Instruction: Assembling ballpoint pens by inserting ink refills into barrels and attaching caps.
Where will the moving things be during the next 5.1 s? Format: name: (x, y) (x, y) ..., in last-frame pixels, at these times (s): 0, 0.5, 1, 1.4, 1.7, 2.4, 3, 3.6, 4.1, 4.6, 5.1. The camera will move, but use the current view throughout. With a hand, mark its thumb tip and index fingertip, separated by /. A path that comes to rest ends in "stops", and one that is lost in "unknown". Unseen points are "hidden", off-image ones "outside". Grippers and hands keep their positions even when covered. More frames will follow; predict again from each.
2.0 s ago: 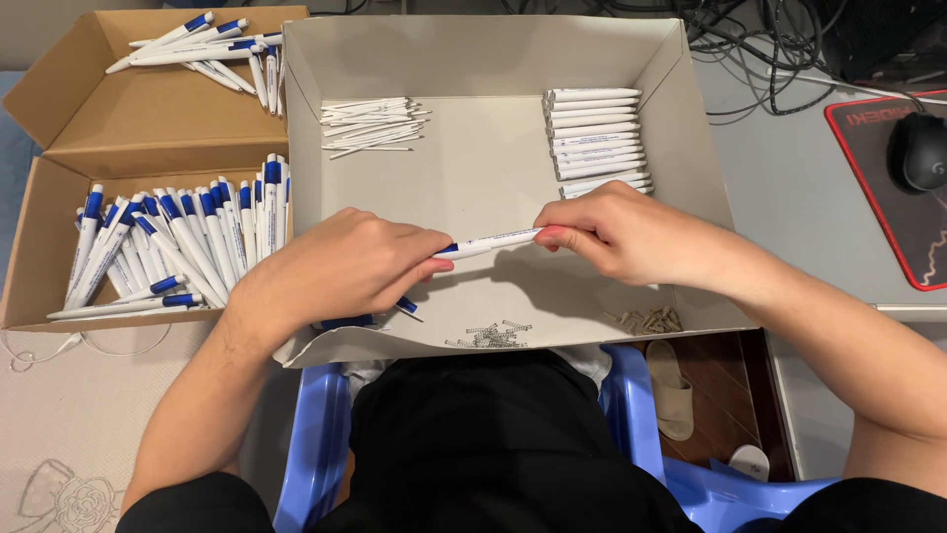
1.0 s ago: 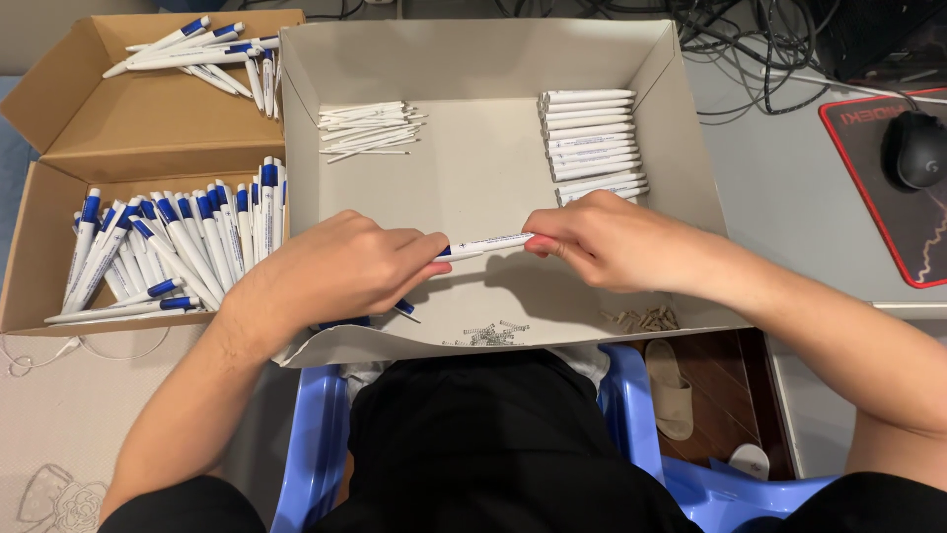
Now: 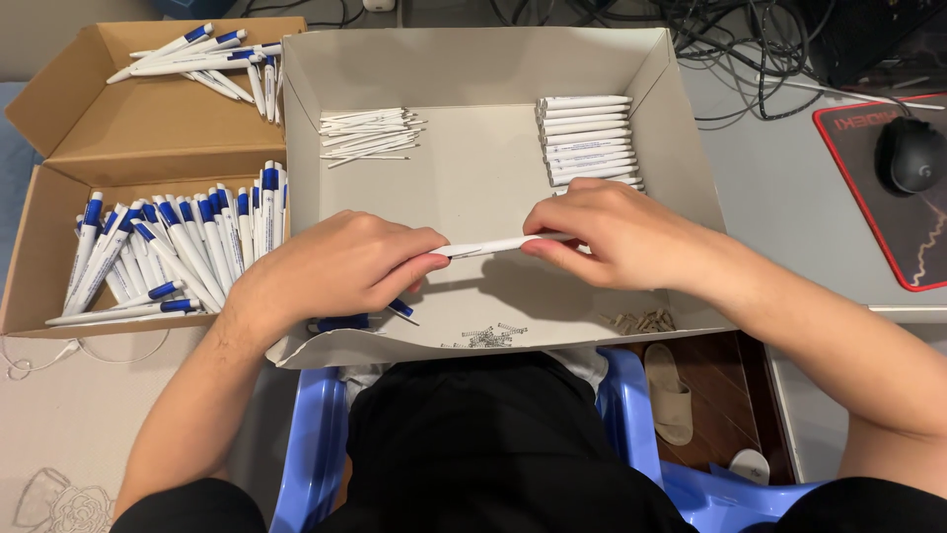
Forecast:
left hand: (443, 261)/(417, 284) (444, 264)/(418, 286) (441, 261)/(418, 282) (440, 262)/(418, 285) (440, 262)/(418, 285) (438, 258)/(418, 285) (436, 256)/(418, 283) (434, 252)/(415, 283) stops
right hand: (532, 240)/(547, 251) (533, 242)/(557, 258) (535, 246)/(539, 251) (535, 261)/(541, 246) (535, 242)/(548, 256) (536, 251)/(547, 257) (537, 253)/(545, 256) (537, 251)/(546, 250) (533, 251)/(528, 241) (529, 250)/(525, 241) (535, 244)/(536, 246)

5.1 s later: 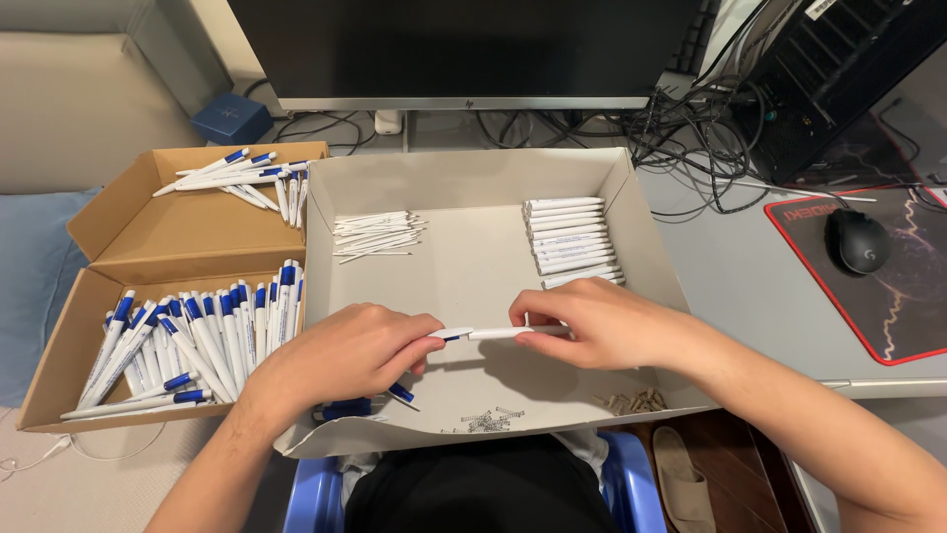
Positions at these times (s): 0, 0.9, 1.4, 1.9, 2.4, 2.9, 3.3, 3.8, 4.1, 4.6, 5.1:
white pen barrel: (518, 332) (556, 299) (569, 289) (571, 259) (554, 207) (552, 206) hidden hidden hidden hidden hidden
pen cap with blue clip: (445, 335) (413, 316) (380, 310) (358, 309) (349, 305) (357, 306) (378, 312) (366, 277) (428, 286) (394, 236) (394, 208)
thin white ink refill: hidden (474, 306) (446, 294) (423, 278) (412, 272) (421, 275) (438, 290) (484, 282) (471, 299) (416, 255) (380, 229)
small metal spring: hidden hidden (501, 287) (491, 257) (474, 247) (484, 253) hidden hidden hidden hidden hidden
left hand: (431, 340)/(420, 366) (406, 334)/(414, 319) (383, 327)/(382, 315) (363, 320)/(370, 321) (350, 317)/(360, 318) (355, 319)/(361, 324) (381, 328)/(384, 318) (350, 285)/(368, 300) (446, 306)/(417, 299) (385, 249)/(375, 245) (340, 215)/(362, 217)
right hand: (526, 335)/(527, 336) (566, 303)/(568, 306) (575, 297)/(573, 297) (576, 266)/(574, 265) (570, 218)/(580, 214) (571, 222)/(581, 213) (487, 273)/(469, 278) (512, 285)/(506, 299) (491, 304)/(482, 313) (512, 305)/(531, 304) (513, 328)/(510, 354)

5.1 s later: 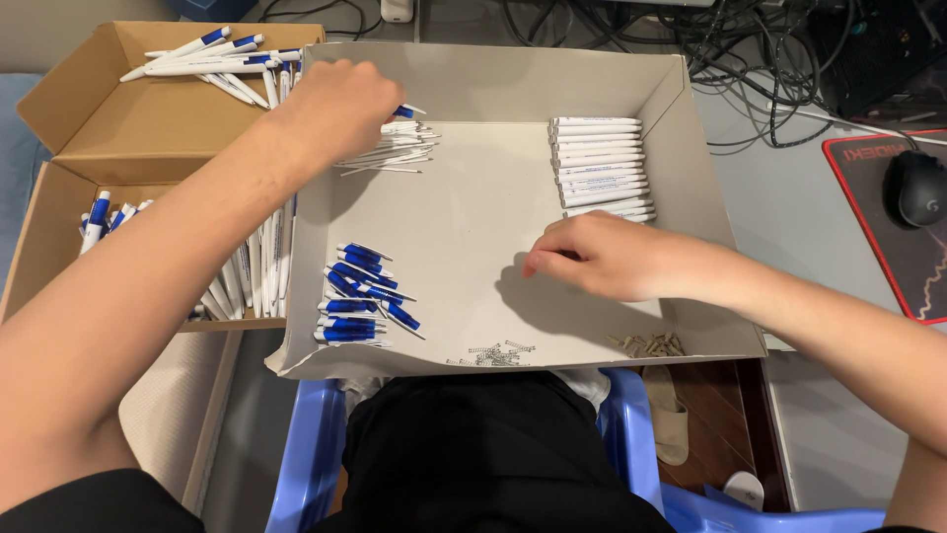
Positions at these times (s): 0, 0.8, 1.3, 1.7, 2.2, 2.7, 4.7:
pen cap with blue clip: (404, 111) (438, 149) (471, 230) (482, 251) (467, 246) (371, 263) hidden
left hand: (341, 115)/(367, 120) (425, 162)/(404, 170) (454, 241)/(482, 226) (442, 250)/(470, 246) (434, 234)/(435, 236) (330, 290)/(331, 286) (212, 60)/(213, 43)
right hand: (535, 257)/(528, 284) (517, 324)/(518, 332) (504, 313)/(498, 329) (500, 214)/(461, 248) (512, 258)/(478, 255) (599, 286)/(607, 287) (617, 138)/(592, 158)

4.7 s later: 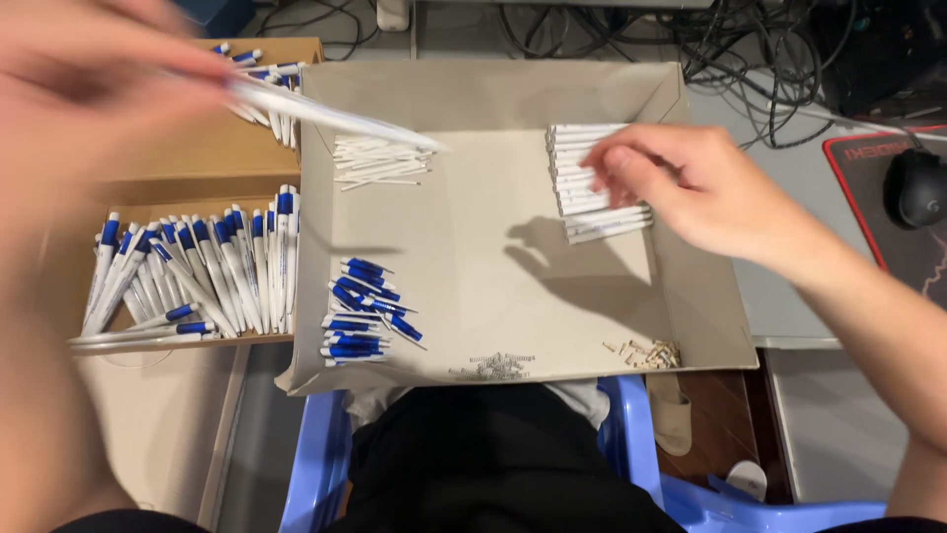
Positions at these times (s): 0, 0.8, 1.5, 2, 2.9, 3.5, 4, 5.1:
white pen barrel: (355, 124) (522, 248) (514, 255) (530, 245) (539, 217) (542, 198) (534, 195) (531, 200)
pen cap with blue clip: (244, 89) (484, 252) (457, 258) (440, 246) (455, 213) (456, 205) (452, 187) (455, 200)
left hand: (217, 92)/(217, 75) (456, 248)/(470, 248) (463, 264)/(468, 279) (439, 254)/(458, 232) (445, 219)/(466, 198) (447, 214)/(456, 199) (443, 198)/(453, 177) (435, 209)/(455, 193)
right hand: (614, 161)/(589, 178) (544, 241)/(544, 274) (526, 264)/(520, 264) (539, 259)/(535, 259) (560, 212)/(548, 238) (552, 213)/(545, 206) (546, 210)/(543, 217) (549, 210)/(546, 215)

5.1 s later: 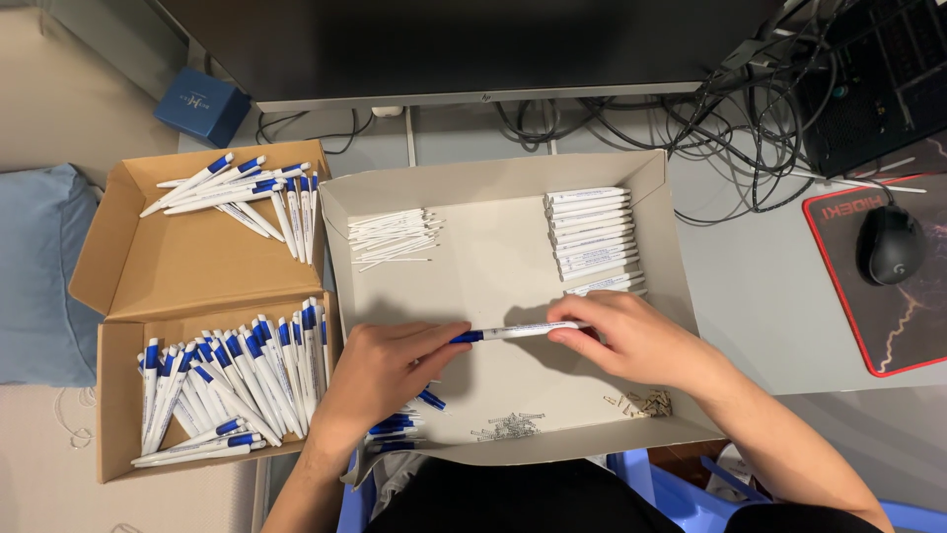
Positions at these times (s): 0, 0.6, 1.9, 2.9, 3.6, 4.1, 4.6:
white pen barrel: (539, 329) (540, 338) (543, 334) (546, 318) (550, 306) (546, 313) (556, 286)
pen cap with blue clip: (471, 336) (472, 341) (476, 345) (454, 326) (459, 326) (491, 353) (586, 372)
left hand: (453, 344)/(470, 331) (459, 345)/(473, 333) (459, 338)/(458, 350) (445, 333)/(462, 316) (447, 333)/(460, 316) (475, 354)/(479, 343) (546, 357)/(555, 363)
right hand: (555, 335)/(551, 334) (551, 346)/(543, 330) (556, 343)/(546, 333) (566, 328)/(555, 318) (569, 317)/(558, 306) (564, 327)/(555, 315) (572, 304)/(568, 293)

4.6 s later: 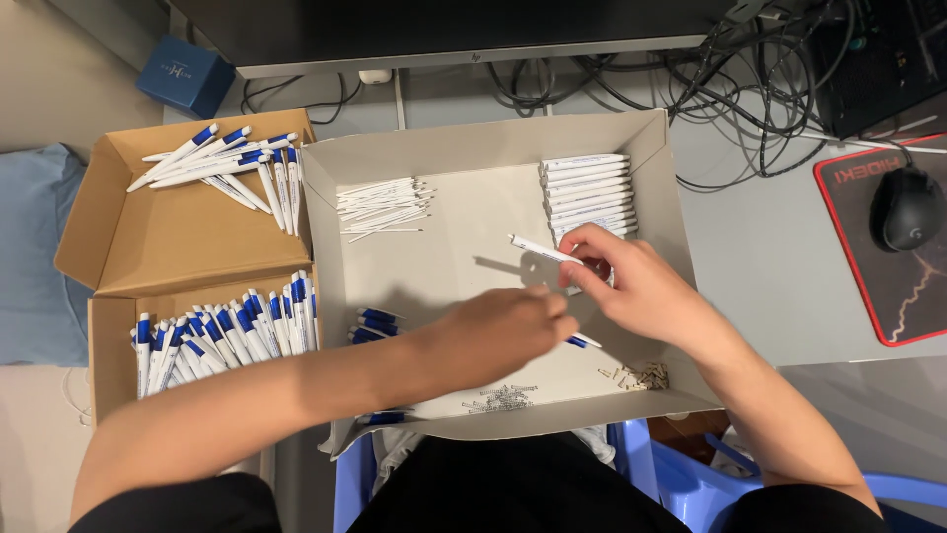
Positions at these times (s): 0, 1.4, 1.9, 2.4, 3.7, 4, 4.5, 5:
white pen barrel: (550, 253) (550, 262) (545, 269) (542, 278) (514, 298) (527, 286) (547, 268) (576, 181)
pen cap with blue clip: (582, 341) (620, 378) (430, 311) (399, 341) hidden hidden hidden hidden
thin white ink refill: hidden hidden hidden hidden (466, 316) (454, 309) (415, 301) (414, 280)
left hand: (541, 326)/(550, 331) (601, 374)/(607, 369) (401, 310)/(415, 308) (349, 342)/(353, 358) (454, 320)/(467, 322) (425, 320)/(443, 311) (368, 308)/(383, 293) (371, 305)/(383, 295)
right hand: (567, 271)/(563, 260) (569, 277)/(561, 268) (564, 285)/(556, 277) (561, 290)/(553, 282) (534, 297)/(513, 290) (549, 284)/(528, 278) (569, 268)/(550, 260) (598, 183)/(595, 177)

